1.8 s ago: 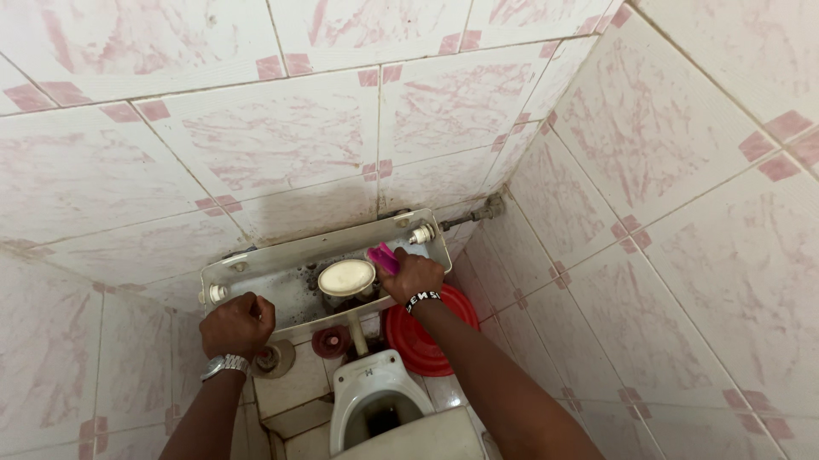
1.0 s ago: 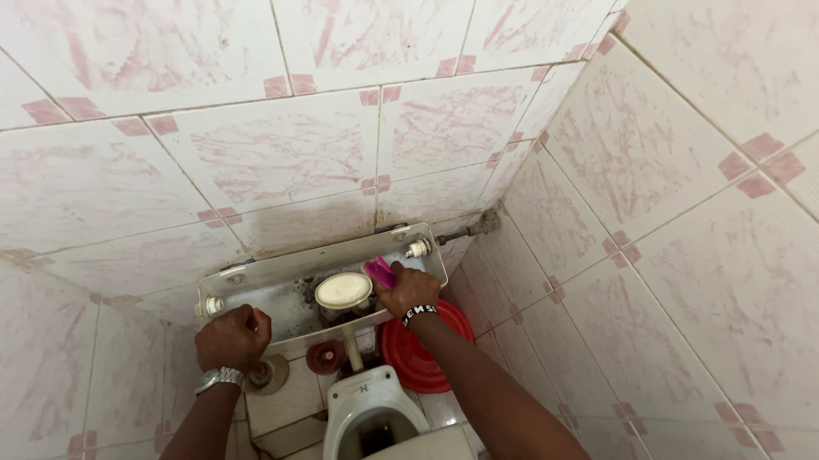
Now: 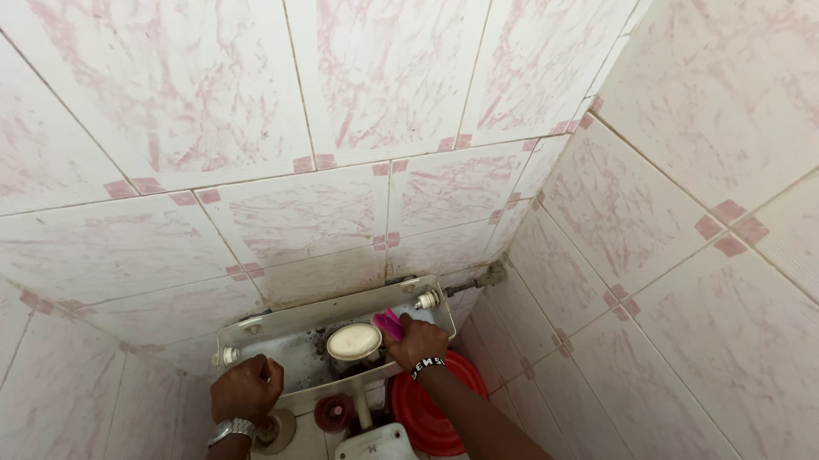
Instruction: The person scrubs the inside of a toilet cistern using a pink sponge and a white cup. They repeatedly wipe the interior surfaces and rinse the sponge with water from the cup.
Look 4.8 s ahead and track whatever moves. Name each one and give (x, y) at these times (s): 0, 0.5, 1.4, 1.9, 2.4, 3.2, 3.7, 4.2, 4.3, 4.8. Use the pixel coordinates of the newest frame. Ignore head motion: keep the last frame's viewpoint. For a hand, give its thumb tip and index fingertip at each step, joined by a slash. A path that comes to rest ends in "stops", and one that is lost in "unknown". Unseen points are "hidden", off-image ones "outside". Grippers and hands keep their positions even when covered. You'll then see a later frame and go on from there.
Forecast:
right hand: (380, 331)/(403, 329) (386, 335)/(401, 324) (391, 324)/(405, 321) (394, 339)/(402, 334) (397, 339)/(409, 339) (412, 336)/(416, 331) (398, 331)/(401, 328) (401, 339)/(403, 332) (399, 339)/(404, 334) (413, 336)/(408, 331)

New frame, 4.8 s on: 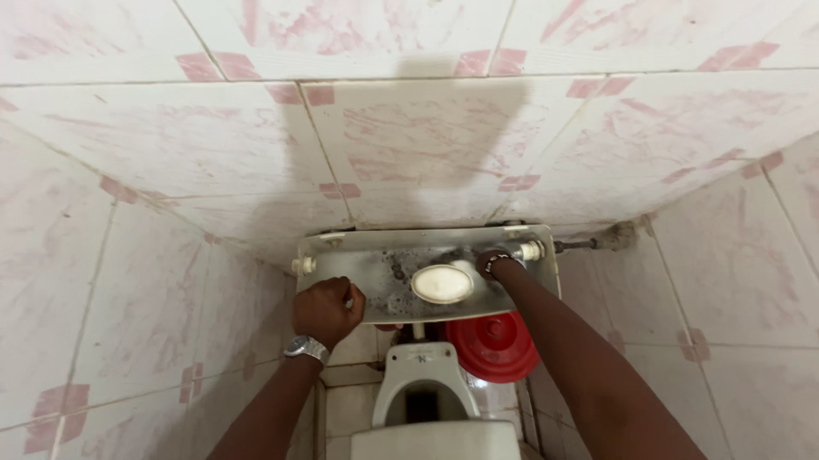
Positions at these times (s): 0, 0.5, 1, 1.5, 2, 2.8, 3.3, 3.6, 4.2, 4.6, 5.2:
pink scrub brush with white bristles: hidden hidden hidden hidden hidden hidden (493, 272) (488, 271) (478, 269) (468, 262) (479, 271)
right hand: (488, 270)/(482, 262) (488, 270)/(486, 265) (481, 255)/(481, 252) (493, 280)/(494, 279) (475, 261)/(479, 261) (478, 286)/(487, 291) (487, 276)/(502, 281) (476, 281)/(477, 258) (478, 299)/(488, 274) (474, 290)/(474, 281) (489, 290)/(483, 277)

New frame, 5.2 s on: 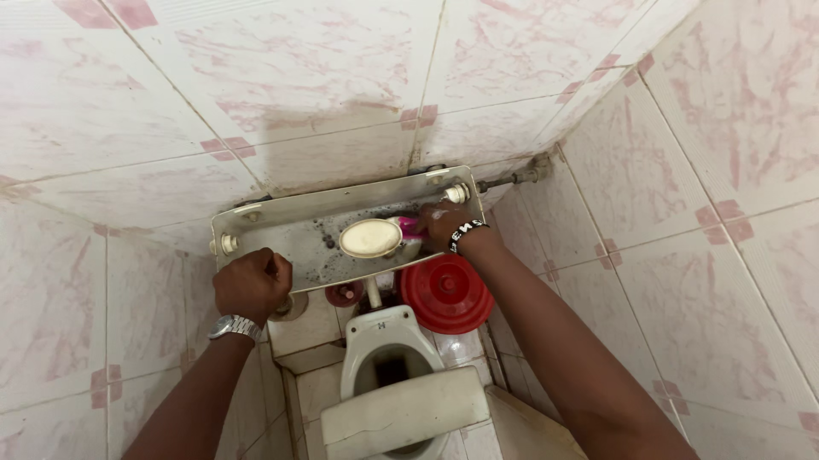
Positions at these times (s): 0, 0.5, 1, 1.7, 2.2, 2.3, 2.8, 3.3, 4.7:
pink scrub brush with white bristles: (409, 227) (410, 230) (413, 239) (413, 233) (429, 223) (419, 213) hidden hidden hidden
right hand: (422, 244)/(415, 233) (420, 239)/(416, 235) (420, 241)/(418, 239) (423, 238)/(418, 234) (427, 242)/(425, 236) (417, 232)/(415, 225) (433, 243)/(434, 241) (416, 227)/(420, 224) (424, 235)/(427, 221)

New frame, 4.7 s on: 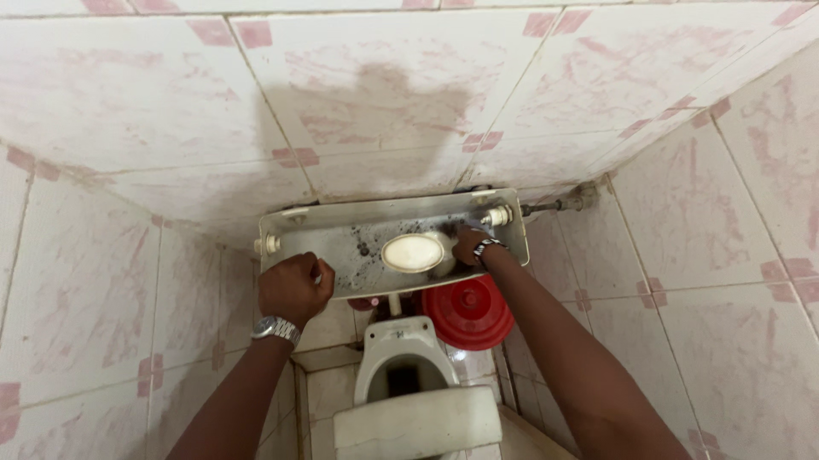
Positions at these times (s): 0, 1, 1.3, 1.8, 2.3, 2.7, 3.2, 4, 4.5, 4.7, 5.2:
pink scrub brush with white bristles: hidden hidden hidden (456, 228) (460, 232) (463, 235) (468, 240) (443, 235) (436, 235) (394, 244) (465, 225)
left hand: (323, 262)/(314, 277) (321, 259)/(313, 275) (320, 261)/(311, 276) (321, 260)/(313, 274) (319, 260)/(312, 276) (322, 262)/(315, 276) (320, 260)/(312, 275) (321, 259)/(313, 273) (327, 260)/(312, 273) (331, 261)/(313, 274) (378, 296)/(363, 271)
right hand: (456, 247)/(460, 232) (437, 222)/(440, 222) (440, 224)/(444, 218) (468, 232)/(460, 217) (444, 226)/(443, 225) (459, 246)/(460, 248) (488, 237)/(475, 231) (454, 246)/(450, 224) (453, 257)/(438, 247) (425, 263)/(410, 260) (477, 231)/(471, 217)

